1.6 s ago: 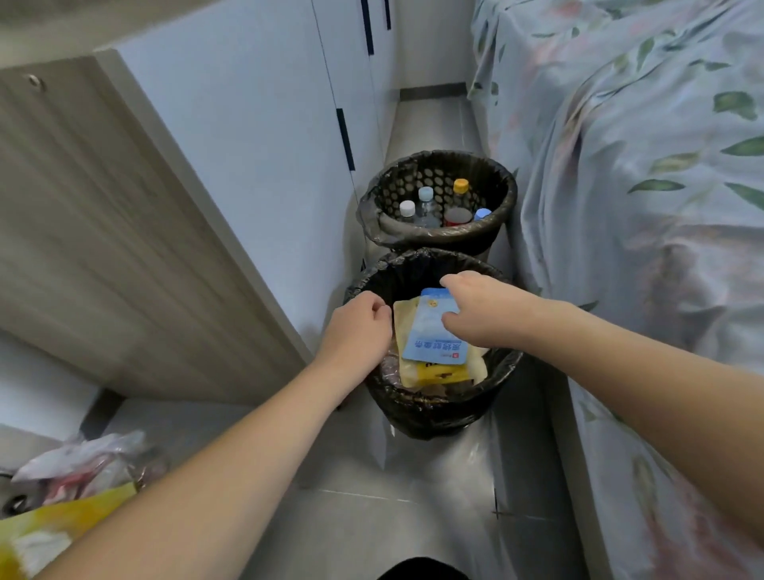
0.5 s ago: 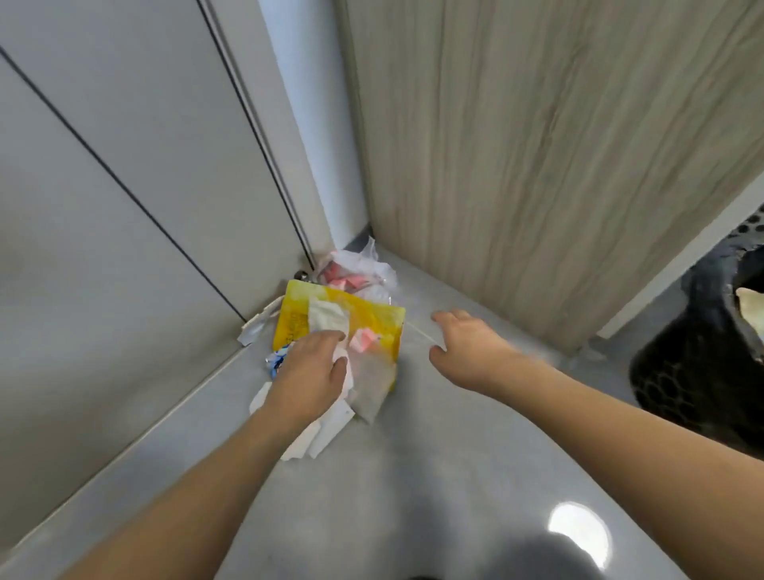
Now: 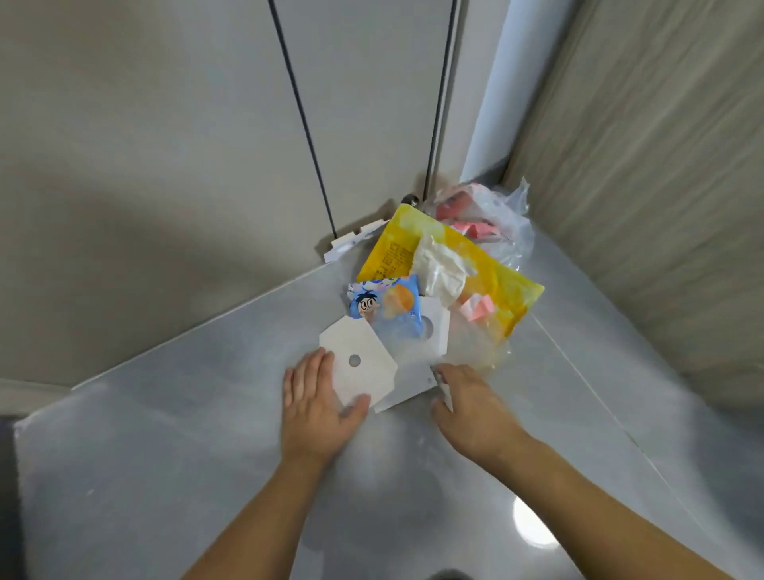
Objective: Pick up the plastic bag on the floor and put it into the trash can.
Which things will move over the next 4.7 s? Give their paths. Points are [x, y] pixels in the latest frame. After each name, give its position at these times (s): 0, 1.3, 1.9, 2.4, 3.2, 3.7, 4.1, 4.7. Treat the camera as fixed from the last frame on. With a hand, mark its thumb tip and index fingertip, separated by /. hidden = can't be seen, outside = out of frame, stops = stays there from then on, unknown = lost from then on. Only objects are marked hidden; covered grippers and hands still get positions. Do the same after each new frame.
white octagonal card with one hole: [356, 360] [331, 351] [336, 345] [750, 338] hidden outside outside outside
large frosted plastic bag: [412, 353] [373, 360] [436, 344] outside outside outside outside outside
left hand: [363, 399]/[331, 362] [328, 387]/[324, 353] [334, 364]/[327, 339] [651, 331]/[593, 358] outside outside outside outside
right hand: [436, 396]/[432, 366] [404, 339]/[411, 347] [479, 316]/[470, 306] outside outside outside outside outside

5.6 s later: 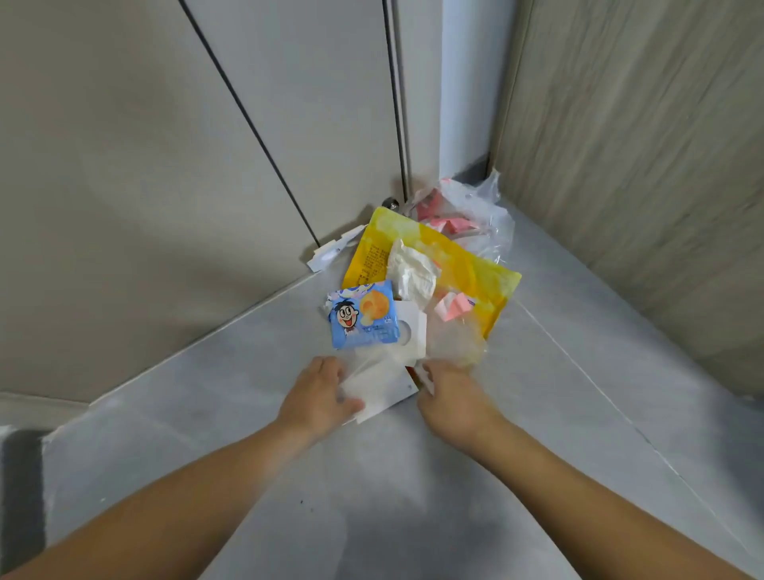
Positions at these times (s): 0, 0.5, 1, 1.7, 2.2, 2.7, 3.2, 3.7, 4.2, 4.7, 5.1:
clear plastic sleeve: [368, 368] [364, 374] [450, 408] outside outside outside outside outside outside outside hidden
white rectangular card: [384, 392] [379, 398] [571, 399] hidden hidden hidden hidden hidden hidden hidden hidden
left hand: [361, 405]/[344, 380] [341, 389]/[338, 393] [428, 413]/[435, 411] outside outside outside outside outside outside [737, 324]/[717, 280] [421, 285]/[421, 264]
right hand: [423, 389]/[415, 389] [405, 396]/[396, 394] [630, 376]/[600, 373] unknown

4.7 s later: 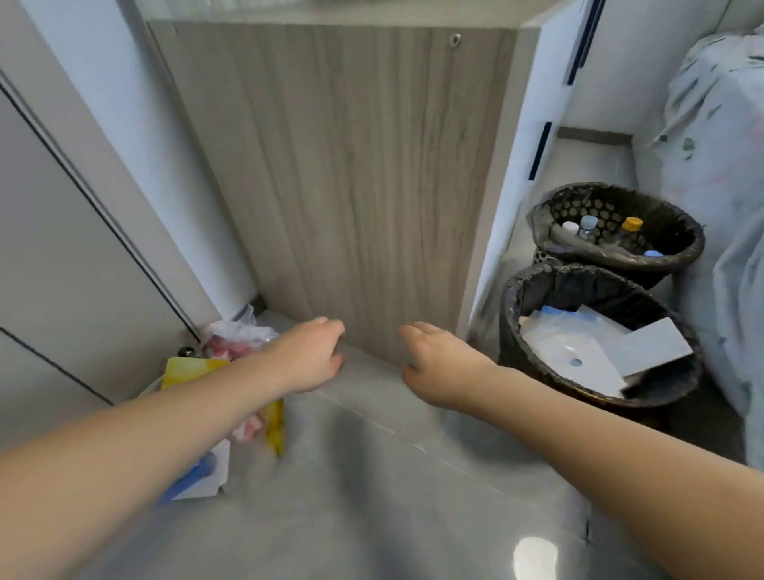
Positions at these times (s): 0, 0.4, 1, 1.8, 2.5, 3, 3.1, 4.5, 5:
blue cartoon snack wrapper: [189, 478] [189, 478] [176, 460] [153, 474] [169, 417] [386, 332] [430, 318] [560, 322] [560, 322]
crumpled white tissue: [212, 407] [212, 407] [212, 407] [195, 437] [209, 377] [455, 340] [519, 329] [589, 343] hidden
left hand: [344, 353]/[338, 335] [204, 405]/[205, 389] [174, 479]/[170, 463] [137, 505]/[135, 481] [150, 449]/[158, 436] [372, 331]/[373, 344] [422, 316]/[421, 326] [416, 347]/[411, 330] [225, 438]/[221, 418]
right hand: [411, 363]/[412, 354] [268, 404]/[271, 386] [234, 439]/[238, 409] [206, 428]/[215, 413] [235, 364]/[222, 371] [489, 322]/[476, 337] [556, 314]/[539, 327] [475, 359]/[479, 341] [292, 413]/[293, 392]

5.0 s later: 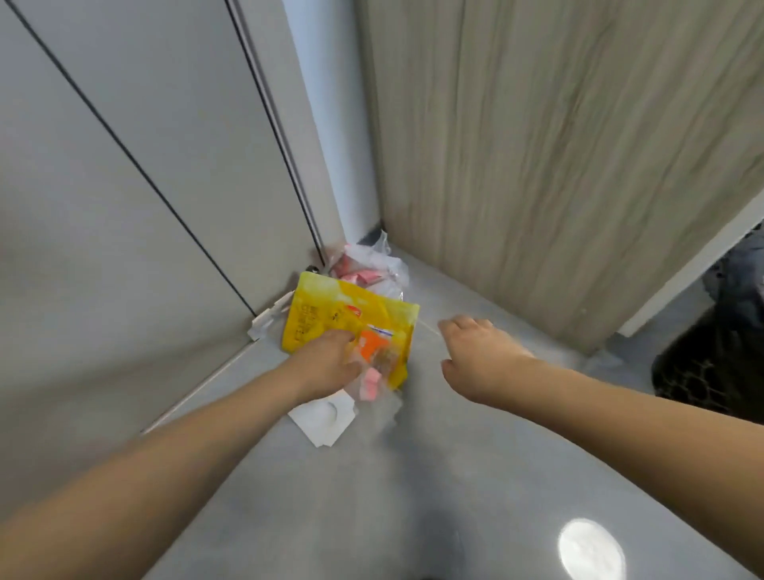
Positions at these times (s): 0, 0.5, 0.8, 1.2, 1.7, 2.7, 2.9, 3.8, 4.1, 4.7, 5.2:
white two-hole cardboard insert: [323, 415] [327, 406] [327, 412] [328, 413] [325, 405] outside outside outside stops
small pink wrapper: [370, 384] [370, 384] [366, 374] [366, 351] [370, 328] outside outside hidden hidden hidden hidden
left hand: [364, 364]/[356, 342] [350, 438]/[309, 383] [344, 434]/[311, 388] [341, 432]/[310, 395] [339, 429]/[311, 393] outside outside outside [724, 295]/[702, 295] [415, 276]/[413, 272] [333, 387]/[306, 357]
right hand: [449, 353]/[444, 332] [357, 390]/[372, 353] [369, 376]/[366, 366] [367, 343]/[362, 351] [381, 324]/[367, 321] outside outside outside outside [518, 279]/[514, 268] [409, 357]/[409, 340]

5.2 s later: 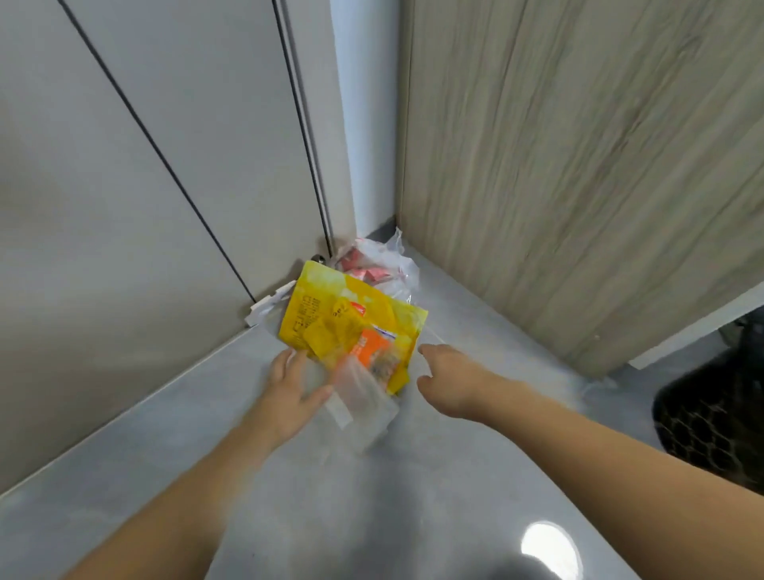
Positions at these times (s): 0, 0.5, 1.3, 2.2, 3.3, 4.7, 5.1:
small transparent plastic bag: [343, 389] [336, 428] [322, 354] outside outside hidden hidden
clear plastic bag with white label: [362, 410] [360, 408] [426, 348] outside outside hidden hidden
orange and clear snack packet: [375, 354] [375, 354] [375, 354] hidden hidden [362, 387] [337, 344]
yellow WAITU pouch: [344, 338] [344, 338] [344, 338] hidden hidden [348, 370] [404, 367]
left hand: [330, 387]/[304, 351] [339, 425]/[319, 404] [306, 359]/[314, 363] outside outside [342, 410]/[338, 403] [328, 369]/[330, 356]
right hand: [416, 369]/[417, 349] [392, 411]/[396, 409] [465, 344]/[469, 354] outside outside [405, 372]/[404, 382] [461, 358]/[454, 366]

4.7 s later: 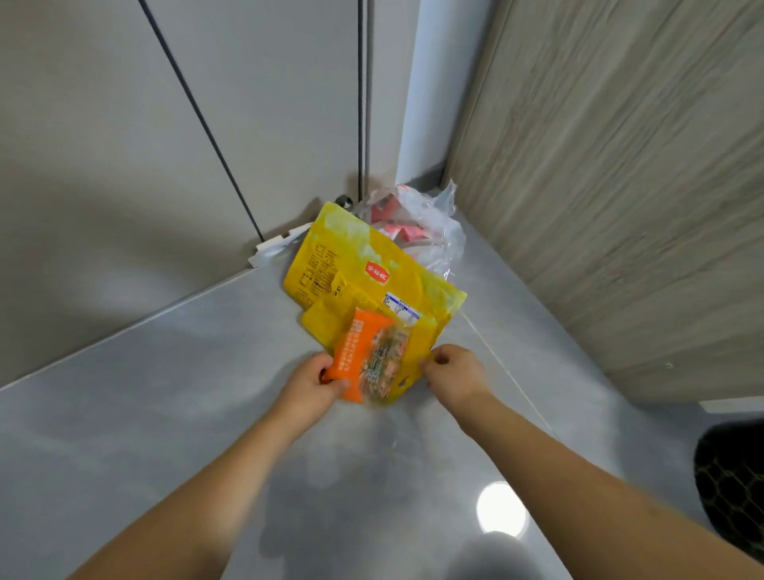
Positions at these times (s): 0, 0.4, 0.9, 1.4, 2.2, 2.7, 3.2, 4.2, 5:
orange and clear snack packet: [370, 355] [351, 307] [685, 272] outside outside outside stops
yellow WAITU pouch: [358, 335] [426, 351] [760, 408] outside outside outside stops
large yellow snack bag: [372, 285] [372, 285] [372, 285] [372, 285] [372, 285] [372, 285] [372, 285] [405, 337] outside
white two-hole cardboard insert: [279, 244] [279, 244] [279, 244] [279, 244] [279, 244] [279, 244] [279, 244] [305, 250] [742, 274]
left hand: [346, 384]/[343, 377] [340, 342]/[344, 326] [717, 328]/[742, 320] outside outside [734, 322]/[722, 282] [357, 288]/[349, 261] [286, 276]/[281, 259] [717, 271]/[716, 256]
right hand: [427, 358]/[423, 368] [507, 366]/[495, 373] outside outside outside outside [479, 319]/[491, 284] [454, 326]/[440, 308] outside

